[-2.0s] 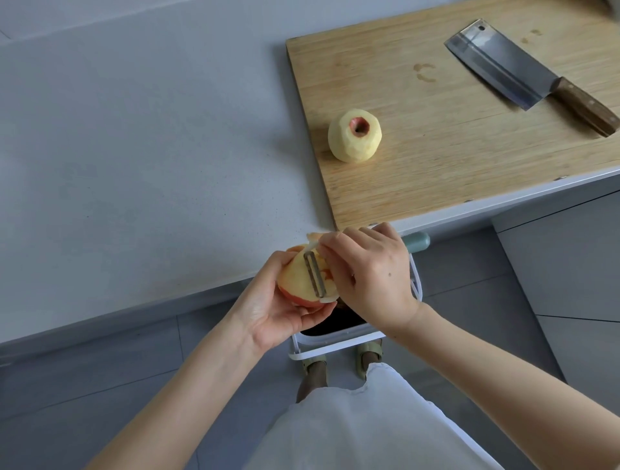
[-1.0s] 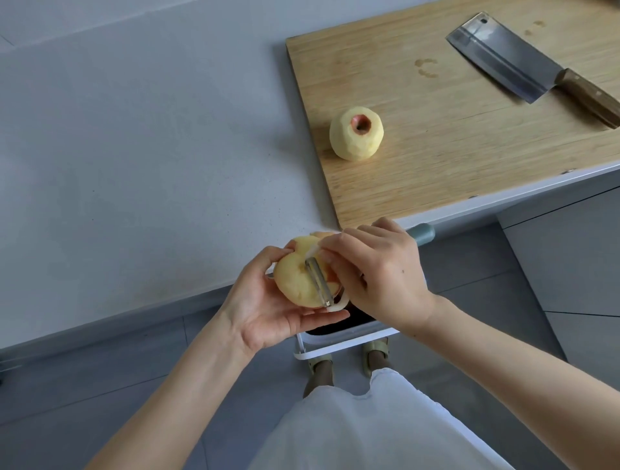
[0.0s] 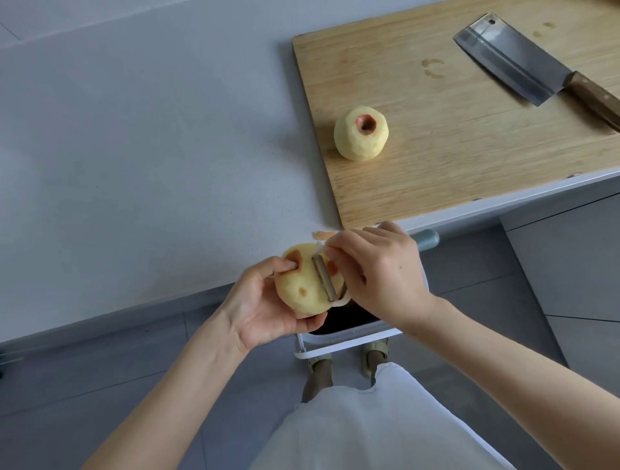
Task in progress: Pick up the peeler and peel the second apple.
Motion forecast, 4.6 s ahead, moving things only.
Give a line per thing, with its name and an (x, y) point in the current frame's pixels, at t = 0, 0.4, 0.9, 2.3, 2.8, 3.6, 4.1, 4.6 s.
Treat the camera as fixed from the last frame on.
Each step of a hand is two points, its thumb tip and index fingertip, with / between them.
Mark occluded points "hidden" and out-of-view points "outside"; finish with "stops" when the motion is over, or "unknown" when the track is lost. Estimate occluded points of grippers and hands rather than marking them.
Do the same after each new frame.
red apple, partly peeled: (306, 279) (301, 287) (303, 272) (306, 269) (294, 260) (299, 285) (284, 271) (291, 264)
Y-shaped peeler with teal handle: (340, 272) (359, 283) (376, 298) (357, 269) (362, 273) (332, 269) (347, 275) (362, 290)
left hand: (308, 274)/(324, 265) (286, 280)/(310, 258) (283, 285)/(316, 253) (298, 258)/(331, 271) (288, 248)/(316, 248) (294, 268)/(314, 276) (278, 261)/(291, 248) (284, 254)/(325, 258)
right hand: (333, 239)/(337, 252) (349, 251)/(347, 261) (363, 265)/(370, 298) (358, 234)/(361, 253) (360, 241)/(369, 263) (325, 232)/(326, 245) (345, 242)/(348, 259) (352, 259)/(339, 252)

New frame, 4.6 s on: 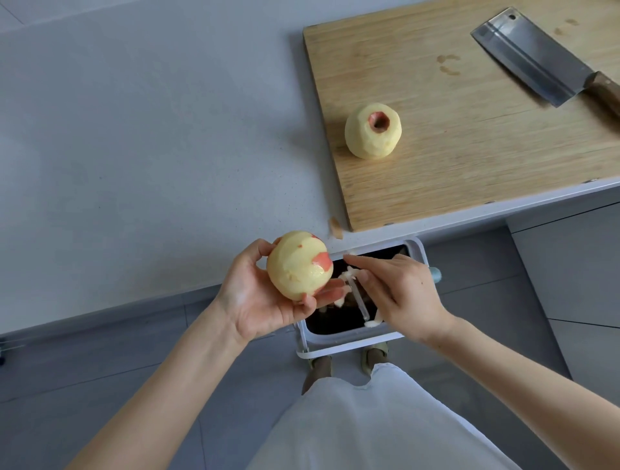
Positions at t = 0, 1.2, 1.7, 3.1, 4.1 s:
red apple, partly peeled: (299, 266) (302, 266) (306, 266) (307, 264) (311, 258)
Y-shaped peeler with teal handle: (371, 294) (378, 275) (382, 282) (376, 268) (375, 287)
left hand: (292, 255)/(334, 260) (295, 257)/(305, 246) (301, 261)/(318, 250) (300, 259)/(337, 254) (304, 254)/(332, 241)
right hand: (362, 262)/(348, 254) (340, 253)/(373, 266) (352, 251)/(387, 278) (367, 235)/(381, 254) (351, 246)/(383, 284)

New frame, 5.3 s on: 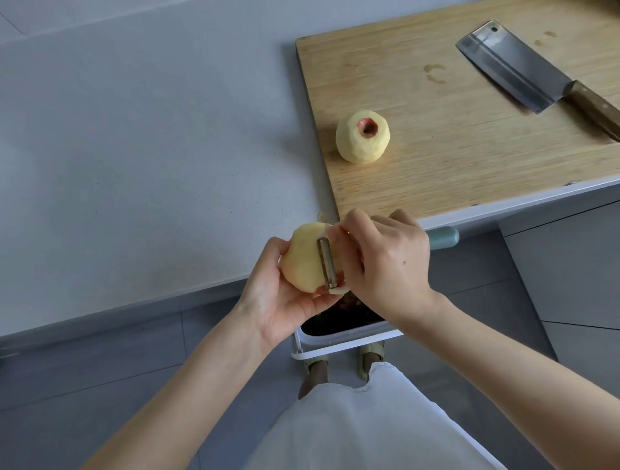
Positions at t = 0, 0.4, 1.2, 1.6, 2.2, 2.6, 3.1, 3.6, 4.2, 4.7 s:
red apple, partly peeled: (308, 258) (302, 277) (298, 278) (312, 274) (313, 270) (305, 273) (315, 288) (320, 296) (311, 294) (314, 286)
Y-shaped peeler with teal handle: (341, 261) (356, 270) (373, 273) (360, 291) (365, 285) (371, 286) (355, 264) (349, 276) (346, 280) (370, 285)
left hand: (305, 246)/(332, 252) (291, 266)/(325, 267) (291, 275)/(317, 258) (293, 268)/(323, 249) (315, 240)/(331, 248) (303, 246)/(321, 253) (327, 296)/(333, 263) (343, 317)/(340, 278) (321, 314)/(327, 274) (322, 314)/(334, 261)
right hand: (343, 216)/(354, 238) (349, 233)/(363, 253) (352, 223)/(335, 254) (333, 247)/(324, 242) (340, 260)/(347, 258) (366, 245)/(372, 269) (328, 221)/(347, 237) (320, 236)/(348, 253) (337, 234)/(352, 258) (360, 247)/(368, 272)

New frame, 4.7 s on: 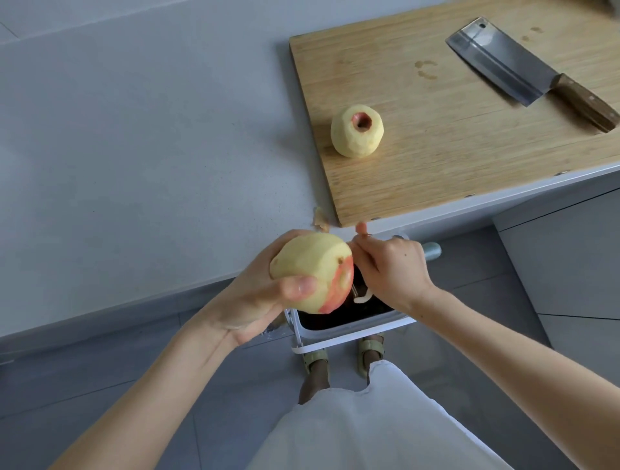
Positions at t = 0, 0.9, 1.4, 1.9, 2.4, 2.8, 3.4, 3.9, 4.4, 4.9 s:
red apple, partly peeled: (313, 272) (316, 268) (316, 281) (313, 274) (301, 246) (304, 255) (303, 254) (307, 254) (314, 255) (327, 264)
Y-shaped peeler with teal handle: (367, 274) (362, 273) (349, 268) (358, 262) (380, 294) (386, 304) (380, 271) (375, 276) (389, 288) (383, 286)
left hand: (321, 296)/(332, 250) (345, 293)/(325, 236) (337, 316)/(328, 256) (327, 314)/(323, 248) (326, 293)/(304, 219) (326, 297)/(307, 230) (332, 296)/(307, 226) (334, 294)/(311, 226) (343, 293)/(314, 224) (301, 223)/(321, 223)
right hand: (357, 238)/(366, 263) (355, 232)/(362, 273) (331, 227)/(350, 243) (347, 226)/(363, 252) (353, 265)/(343, 302) (363, 257)/(354, 314) (378, 237)/(375, 249) (366, 250)/(388, 291) (362, 237)/(346, 283) (352, 236)/(351, 267)

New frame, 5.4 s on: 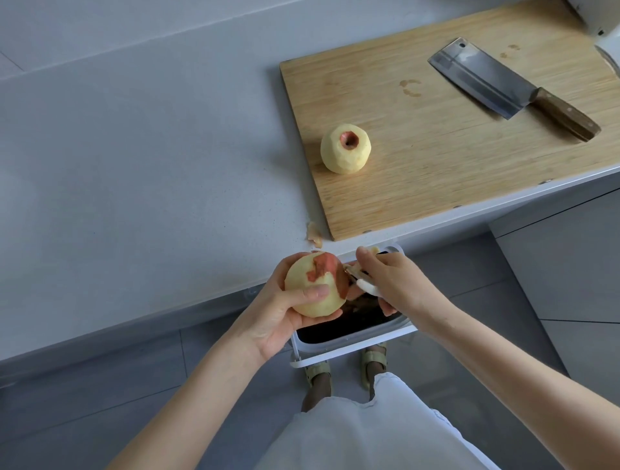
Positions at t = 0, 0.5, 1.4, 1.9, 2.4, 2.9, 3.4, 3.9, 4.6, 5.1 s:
red apple, partly peeled: (316, 283) (304, 278) (316, 304) (313, 312) (299, 286) (309, 295) (303, 286) (306, 280) (303, 279) (297, 279)
Y-shaped peeler with teal handle: (367, 286) (383, 308) (344, 285) (340, 289) (357, 283) (336, 293) (360, 289) (357, 265) (348, 273) (357, 283)
left hand: (336, 297)/(325, 258) (300, 272)/(321, 252) (338, 314)/(353, 287) (334, 324)/(337, 290) (319, 306)/(320, 261) (329, 331)/(326, 274) (316, 327)/(319, 257) (331, 317)/(315, 255) (327, 311)/(310, 252) (319, 319)/(306, 249)
right hand: (357, 244)/(348, 282) (352, 251)/(358, 316) (331, 245)/(342, 257) (329, 260)/(332, 268) (346, 253)/(355, 267) (321, 260)/(329, 268) (348, 258)/(360, 275) (318, 291)/(340, 246) (324, 278)/(341, 286) (353, 291)/(354, 295)

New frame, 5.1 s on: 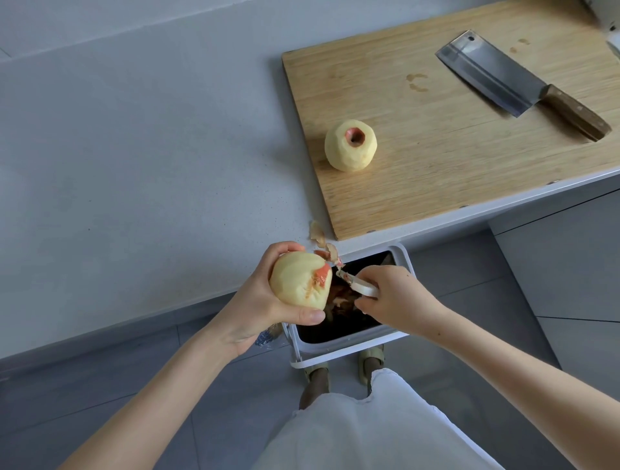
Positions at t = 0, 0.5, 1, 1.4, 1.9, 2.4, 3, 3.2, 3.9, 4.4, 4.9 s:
red apple, partly peeled: (301, 282) (319, 286) (315, 292) (318, 303) (311, 296) (304, 277) (309, 282) (313, 286) (302, 275) (308, 266) (300, 269)
Y-shaped peeler with teal handle: (361, 285) (371, 282) (356, 271) (350, 275) (351, 276) (364, 290) (370, 275) (358, 269) (366, 269) (345, 262) (367, 261)
left hand: (324, 325)/(311, 251) (313, 253)/(323, 255) (322, 261)/(333, 274) (325, 269)/(339, 288) (317, 268)/(334, 283) (298, 251)/(322, 258) (318, 262)/(324, 256) (315, 266)/(326, 260) (299, 262)/(318, 251) (315, 246)/(335, 244) (296, 237)/(336, 259)
right hand: (358, 293)/(358, 297) (329, 280)/(328, 274) (340, 245)/(330, 236) (334, 245)/(330, 257) (343, 237)/(336, 252) (354, 259)/(367, 285) (373, 262)/(363, 243) (351, 241)/(352, 243) (374, 254)/(362, 251) (359, 252)/(352, 247) (369, 229)/(380, 248)

